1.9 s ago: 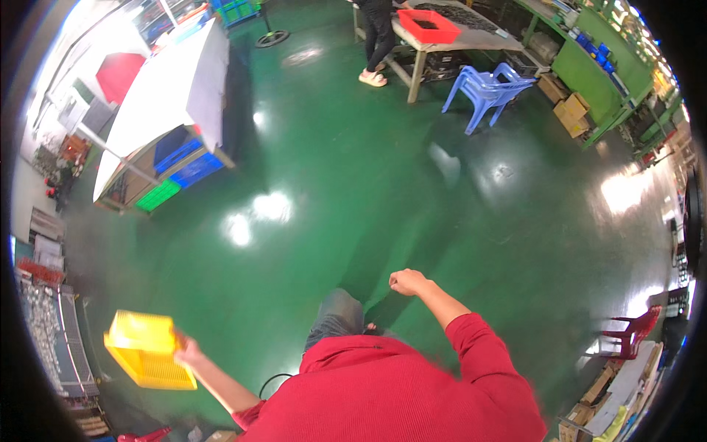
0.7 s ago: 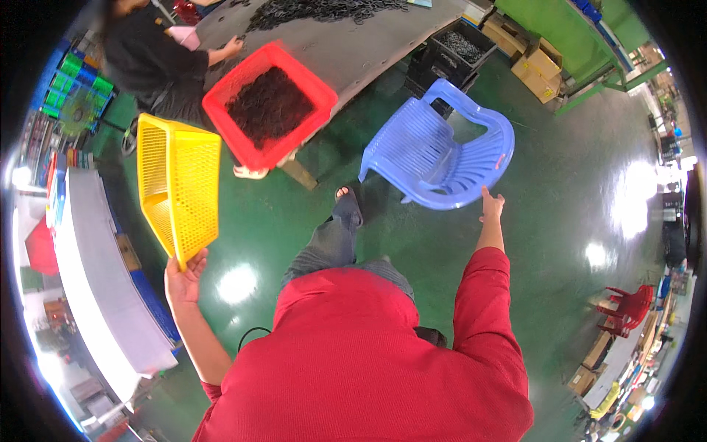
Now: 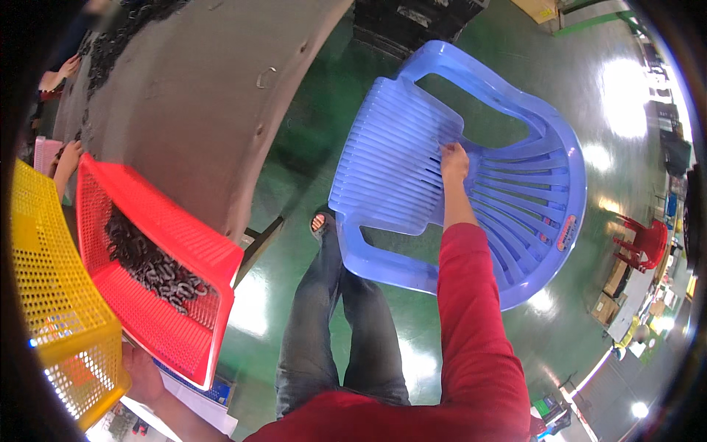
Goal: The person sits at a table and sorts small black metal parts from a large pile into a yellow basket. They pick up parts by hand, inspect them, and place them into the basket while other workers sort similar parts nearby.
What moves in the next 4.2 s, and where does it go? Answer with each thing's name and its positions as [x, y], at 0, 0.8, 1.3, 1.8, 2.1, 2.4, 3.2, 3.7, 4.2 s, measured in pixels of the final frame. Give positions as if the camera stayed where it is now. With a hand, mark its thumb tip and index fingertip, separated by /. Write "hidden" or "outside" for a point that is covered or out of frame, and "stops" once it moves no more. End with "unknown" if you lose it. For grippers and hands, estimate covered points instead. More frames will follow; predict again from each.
yellow plastic basket: [61, 304] hidden [42, 183] [59, 198] [79, 162] [140, 99] [369, 98] stops
blue plastic chair: [447, 177] [452, 179] [451, 174] [472, 181] [461, 51] stops
left hand: [105, 364]/[105, 344] [106, 367]/[106, 340] [75, 359]/[72, 326] [82, 360]/[72, 320] [76, 326]/[72, 293] [110, 220]/[108, 200] [349, 292]/[344, 287] [282, 228]/[284, 227] [346, 257]/[348, 261]
right hand: [443, 147]/[447, 147] outside [527, 251]/[548, 248] [485, 132]/[488, 112] [264, 90]/[262, 81] [313, 27]/[315, 28] [456, 87]/[462, 87] [392, 31]/[398, 31] outside

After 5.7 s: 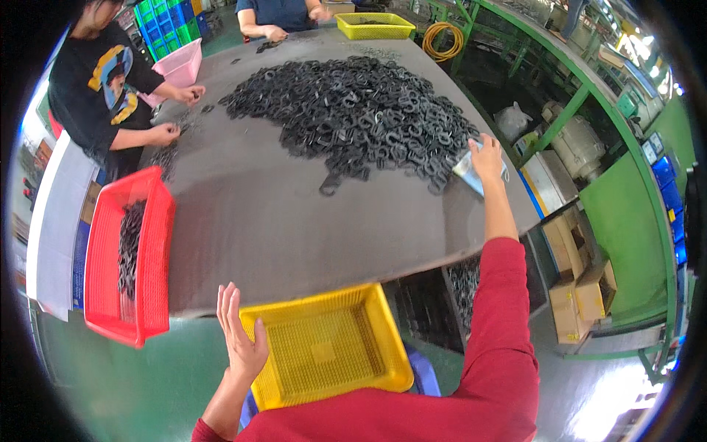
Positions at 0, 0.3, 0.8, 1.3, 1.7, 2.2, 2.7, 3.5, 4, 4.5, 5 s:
bunch of black hooks: [403, 155] [403, 155] [410, 144] [339, 153] [277, 176] [245, 200] [250, 200] [250, 200] [248, 199] [255, 207] [255, 207]
black plastic hook: hidden hidden hidden hidden hidden hidden hidden hidden hidden [302, 209] [273, 241]
left hand: [252, 321]/[232, 289] [308, 260]/[301, 223] [426, 183]/[424, 168] [322, 177]/[329, 160] [261, 198]/[263, 177] [226, 233]/[222, 210] [247, 253]/[252, 236] [362, 210]/[369, 182] [245, 225]/[229, 203] [226, 226]/[227, 217] [259, 370]/[240, 343]
right hand: [469, 137]/[482, 130] [452, 116]/[461, 122] [424, 116]/[430, 116] [359, 129]/[377, 126] [289, 150]/[310, 138] [293, 166]/[293, 156] [459, 162]/[464, 146] [379, 196]/[381, 176] [270, 231]/[268, 204] [293, 218]/[288, 211] [277, 253]/[270, 244]

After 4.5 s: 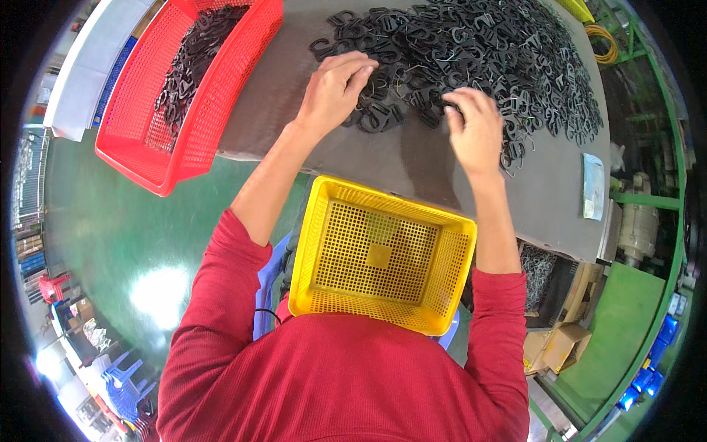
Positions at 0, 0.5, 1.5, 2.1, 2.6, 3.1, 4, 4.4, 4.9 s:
black plastic hook: [453, 105] [401, 117] [381, 256] [374, 250] stops
black plastic hook: hidden hidden hidden hidden hidden [430, 97] [469, 113] [395, 267] [395, 267]
black plastic hooks: hidden hidden hidden hidden hidden [371, 82] [349, 58] [380, 185] [407, 224]
left hand: [368, 72]/[372, 62] [305, 248]/[300, 209] [296, 267]/[291, 223] [324, 190]/[320, 153] [387, 57]/[391, 58] [385, 90]/[366, 71] [352, 45]/[353, 43] [388, 166]/[393, 158] [362, 66]/[360, 60]
right hand: [448, 110]/[447, 100] [409, 134]/[408, 120] [395, 248]/[390, 230] [459, 204]/[470, 184] [477, 108]/[475, 107] [417, 96]/[438, 89] [466, 107]/[464, 102] [431, 171]/[430, 161] [463, 77]/[446, 84]

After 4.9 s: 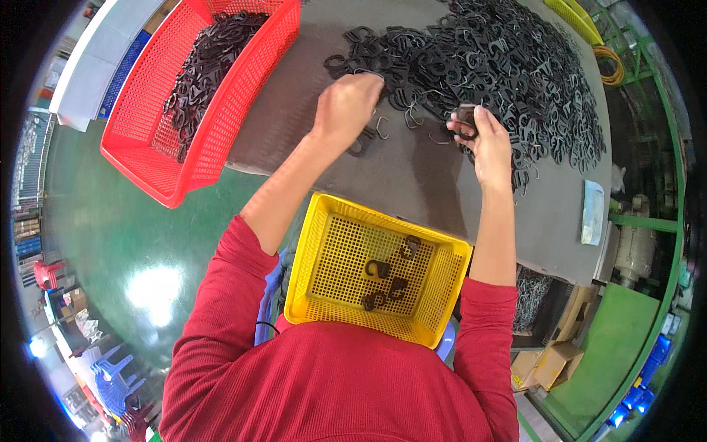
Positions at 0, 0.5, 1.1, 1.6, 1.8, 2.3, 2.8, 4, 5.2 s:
black plastic hook: [466, 122] [419, 72] [368, 241] [368, 241] [368, 241] [368, 241] [368, 241] [368, 241] hidden
black plastic hook: hidden [363, 29] [363, 29] [346, 20] [323, 45] [354, 143] hidden hidden hidden
black plastic hooks: hidden hidden hidden [415, 55] [361, 68] [419, 176] hidden hidden hidden
black plastic hooks: hidden hidden hidden hidden hidden hidden hidden [337, 102] [380, 120]
left hand: [377, 88]/[375, 81] [378, 58]/[363, 42] [381, 83]/[375, 79] [358, 25]/[355, 27] [348, 38]/[337, 43] [370, 155]/[353, 150] [372, 93]/[366, 74] [342, 110]/[333, 94] [376, 105]/[388, 99]
right hand: [476, 105]/[459, 111] [407, 77]/[423, 74] [413, 162]/[416, 151] [406, 44]/[402, 49] [353, 77]/[379, 60] [406, 192]/[410, 174] [402, 80]/[389, 63] [446, 88]/[451, 83] [490, 106]/[495, 105]

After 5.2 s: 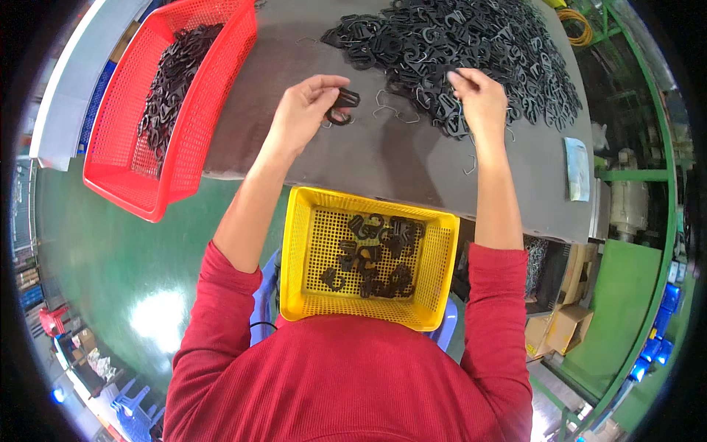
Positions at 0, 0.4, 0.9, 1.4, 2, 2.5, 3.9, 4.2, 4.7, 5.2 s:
black plastic hooks: [341, 106] [372, 226] hidden hidden hidden hidden hidden hidden hidden hidden
black plastic hooks: hidden hidden [439, 82] [437, 64] [393, 205] [388, 232] hidden hidden hidden hidden
black plastic hooks: hidden hidden [516, 123] [496, 112] [453, 153] hidden hidden hidden hidden hidden
left hand: [336, 93]/[347, 86] [393, 182]/[401, 181] [426, 72]/[428, 76] [442, 70]/[438, 64] [400, 205]/[393, 194] [412, 166]/[406, 162] [419, 111]/[423, 97] [456, 111]/[464, 98] [460, 97]/[460, 79] [458, 79]/[455, 70]
right hand: [451, 75]/[456, 74] [433, 178]/[439, 160] [530, 114]/[514, 112] [490, 109]/[495, 115] [460, 157]/[467, 161] [472, 168]/[478, 154] [483, 131]/[490, 123] [471, 136]/[485, 115] [489, 134]/[493, 128] [464, 140]/[468, 127]

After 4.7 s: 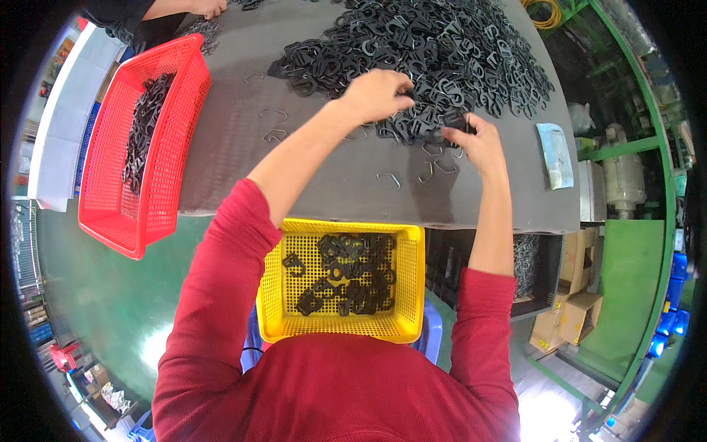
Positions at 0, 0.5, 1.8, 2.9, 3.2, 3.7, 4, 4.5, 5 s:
black plastic hooks: hidden hidden hidden hidden hidden [354, 62] [388, 65] [318, 72] [374, 76]
left hand: [409, 104]/[407, 85] [402, 85]/[400, 76] [345, 74]/[325, 53] [320, 229]/[324, 218] [303, 143]/[297, 119] [271, 81]/[276, 75] [284, 82]/[287, 82] [303, 90]/[284, 98] [303, 98]/[297, 87]
right hand: [443, 136]/[449, 129] [411, 148]/[416, 133] [382, 86]/[390, 91] [359, 196]/[373, 197] [344, 166]/[351, 153] [348, 69]/[353, 63] [385, 62]/[387, 63] [305, 91]/[320, 73] [369, 89]/[366, 77]

